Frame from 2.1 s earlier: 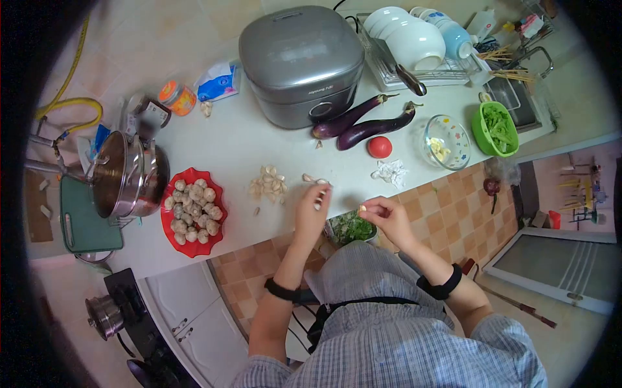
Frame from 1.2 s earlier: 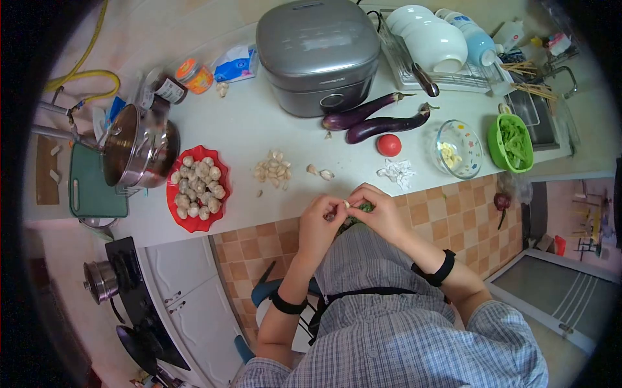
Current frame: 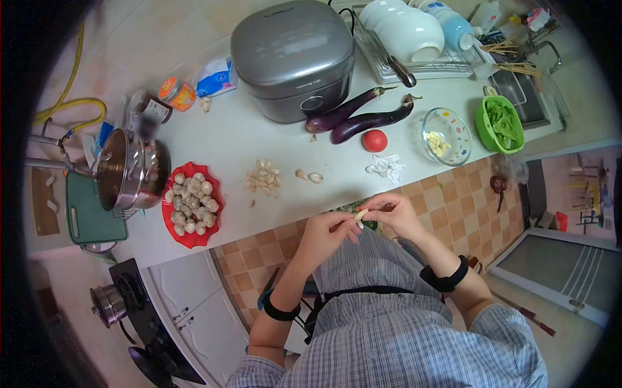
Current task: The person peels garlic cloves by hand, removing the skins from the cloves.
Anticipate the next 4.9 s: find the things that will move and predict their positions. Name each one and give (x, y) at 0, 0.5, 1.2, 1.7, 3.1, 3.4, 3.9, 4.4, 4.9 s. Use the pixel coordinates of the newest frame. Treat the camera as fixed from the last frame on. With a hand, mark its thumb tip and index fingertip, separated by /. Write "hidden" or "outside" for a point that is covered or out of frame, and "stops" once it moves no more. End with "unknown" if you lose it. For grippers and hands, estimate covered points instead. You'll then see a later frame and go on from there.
garlic clove: (361, 215) (368, 217) (373, 210) (381, 214) (370, 219) (368, 216) (363, 216) (367, 217) (362, 207)
left hand: (352, 221)/(357, 221) (358, 225)/(361, 232) (356, 225)/(352, 227) (369, 229)/(366, 221) (366, 224)/(368, 210) (363, 220)/(365, 206) (358, 221)/(361, 210) (360, 220)/(365, 210) (358, 210)/(362, 198)
right hand: (366, 215)/(362, 208) (371, 218)/(365, 211) (379, 213)/(377, 203) (384, 219)/(377, 203) (380, 220)/(380, 216) (379, 214)/(377, 211) (376, 217)/(376, 198) (376, 209)/(372, 199) (375, 215)/(373, 195)

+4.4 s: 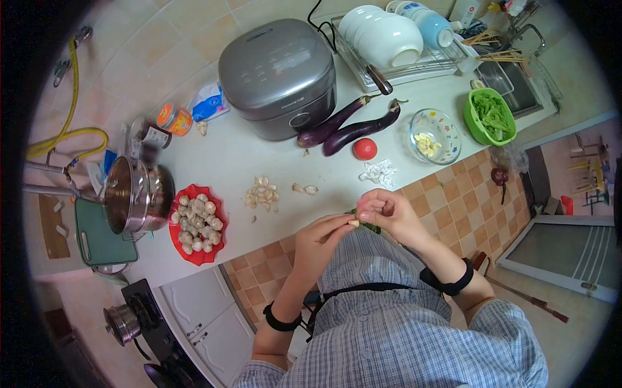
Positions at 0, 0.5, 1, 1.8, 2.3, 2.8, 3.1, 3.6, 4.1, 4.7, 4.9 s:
garlic clove: (355, 223) (349, 215) (349, 213) (349, 214) (352, 213) (349, 214) (350, 215) (351, 219) (349, 220) (346, 216) (343, 218)
left hand: (348, 227)/(352, 217) (345, 218)/(349, 206) (344, 215)/(349, 205) (339, 212)/(344, 206) (343, 216)/(346, 207) (346, 222)/(343, 208) (346, 224)/(343, 209) (347, 226)/(345, 217) stops

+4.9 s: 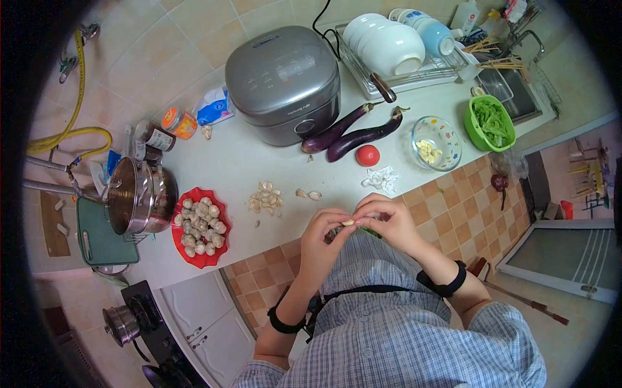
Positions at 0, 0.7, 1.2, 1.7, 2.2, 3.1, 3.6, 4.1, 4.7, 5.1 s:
garlic clove: (348, 222) (350, 221) (351, 228) (349, 224) (351, 226) (351, 238) (352, 241) (345, 241) (316, 228) (304, 222)
left hand: (349, 228)/(346, 219) (350, 228)/(347, 216) (350, 235)/(349, 225) (344, 231)/(344, 220) (350, 234)/(346, 219) (350, 245)/(344, 230) (352, 247)/(347, 228) (342, 244)/(344, 235) (295, 214)/(294, 212) (293, 213)/(290, 205)
right hand: (360, 223)/(357, 218) (362, 222)/(359, 214) (360, 219)/(357, 217) (366, 215)/(362, 212) (368, 241)/(363, 231) (375, 248)/(376, 241) (365, 242)/(362, 219) (369, 230)/(366, 230) (360, 229)/(361, 226) (316, 201)/(315, 188)

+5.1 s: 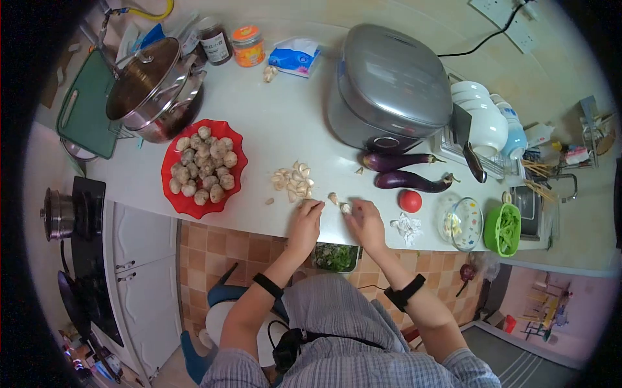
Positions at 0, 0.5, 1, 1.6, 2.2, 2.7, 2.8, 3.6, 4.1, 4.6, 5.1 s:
garlic clove: (335, 233) (317, 215) (331, 201) (352, 219) (448, 248) hidden hidden hidden hidden hidden hidden
small garlic clove: (333, 198) hidden hidden hidden hidden hidden hidden (417, 277) (403, 278) (403, 284) (390, 290)
plump garlic clove: (346, 208) (344, 201) (368, 214) stops
left hand: (321, 215)/(322, 206) (320, 219)/(321, 209) (330, 202)/(330, 198) (354, 223)/(349, 231) (448, 254)/(439, 260) (471, 252)/(461, 251) (454, 266)/(444, 262) (423, 287)/(425, 275) (408, 290)/(411, 279) (405, 299)/(410, 288) (394, 300)/(396, 290)
right hand: (350, 217)/(356, 203) (345, 204)/(343, 197) (376, 205)/(378, 201) (381, 229)/(377, 227) (392, 267)/(394, 258) (423, 283)/(422, 279) (424, 285)/(424, 278) (434, 282)/(434, 279) (422, 281)/(417, 281) (410, 295)/(407, 287) (406, 301)/(399, 297)

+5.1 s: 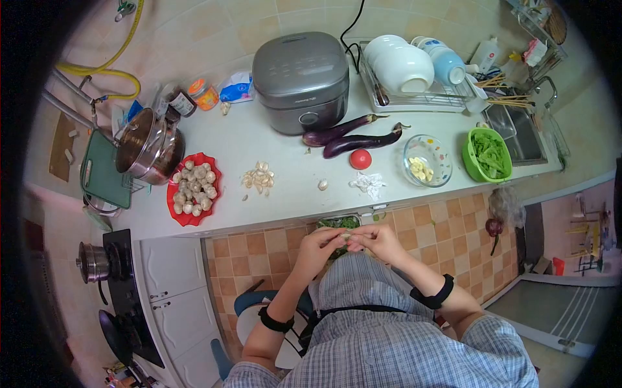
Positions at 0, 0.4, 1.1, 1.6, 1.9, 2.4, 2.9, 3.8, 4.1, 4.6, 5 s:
left hand: (342, 240)/(343, 231) (345, 237)/(345, 228) (343, 233)/(346, 225) (342, 236)/(342, 233) (347, 238)/(348, 235) (351, 242)/(351, 237) (348, 242)/(348, 239) (337, 232)/(343, 232) (338, 239)/(342, 237) (333, 241)/(337, 242) (333, 244)/(338, 247)
right hand: (353, 237)/(348, 237) (353, 232)/(349, 234) (354, 231)/(351, 239) (354, 239)/(350, 233) (362, 235)/(352, 233) (363, 234)/(356, 232) (362, 241)/(356, 236) (355, 236)/(353, 220) (351, 240)/(347, 235) (349, 242)/(344, 241) (348, 249)/(342, 240)

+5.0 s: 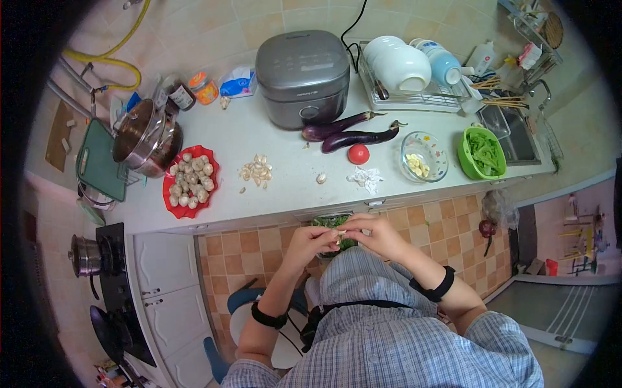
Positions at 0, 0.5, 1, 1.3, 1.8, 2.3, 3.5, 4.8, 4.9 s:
small garlic clove: (340, 233) (342, 236) (347, 230) (344, 230) (363, 250) hidden hidden (339, 228) (339, 228)
left hand: (334, 232)/(339, 236) (340, 241)/(344, 238) (339, 235)/(342, 234) (336, 229)/(338, 227) (328, 219)/(329, 218) (357, 210)/(357, 208) (342, 202)/(345, 203) (329, 227)/(331, 226) (330, 226)/(333, 227)
right hand: (349, 237)/(343, 228) (350, 239)/(343, 233) (353, 227)/(345, 228) (351, 227)/(345, 227) (362, 246)/(357, 251) (360, 233)/(342, 228) (358, 212)/(356, 201) (347, 229)/(345, 223) (346, 230)/(344, 224)

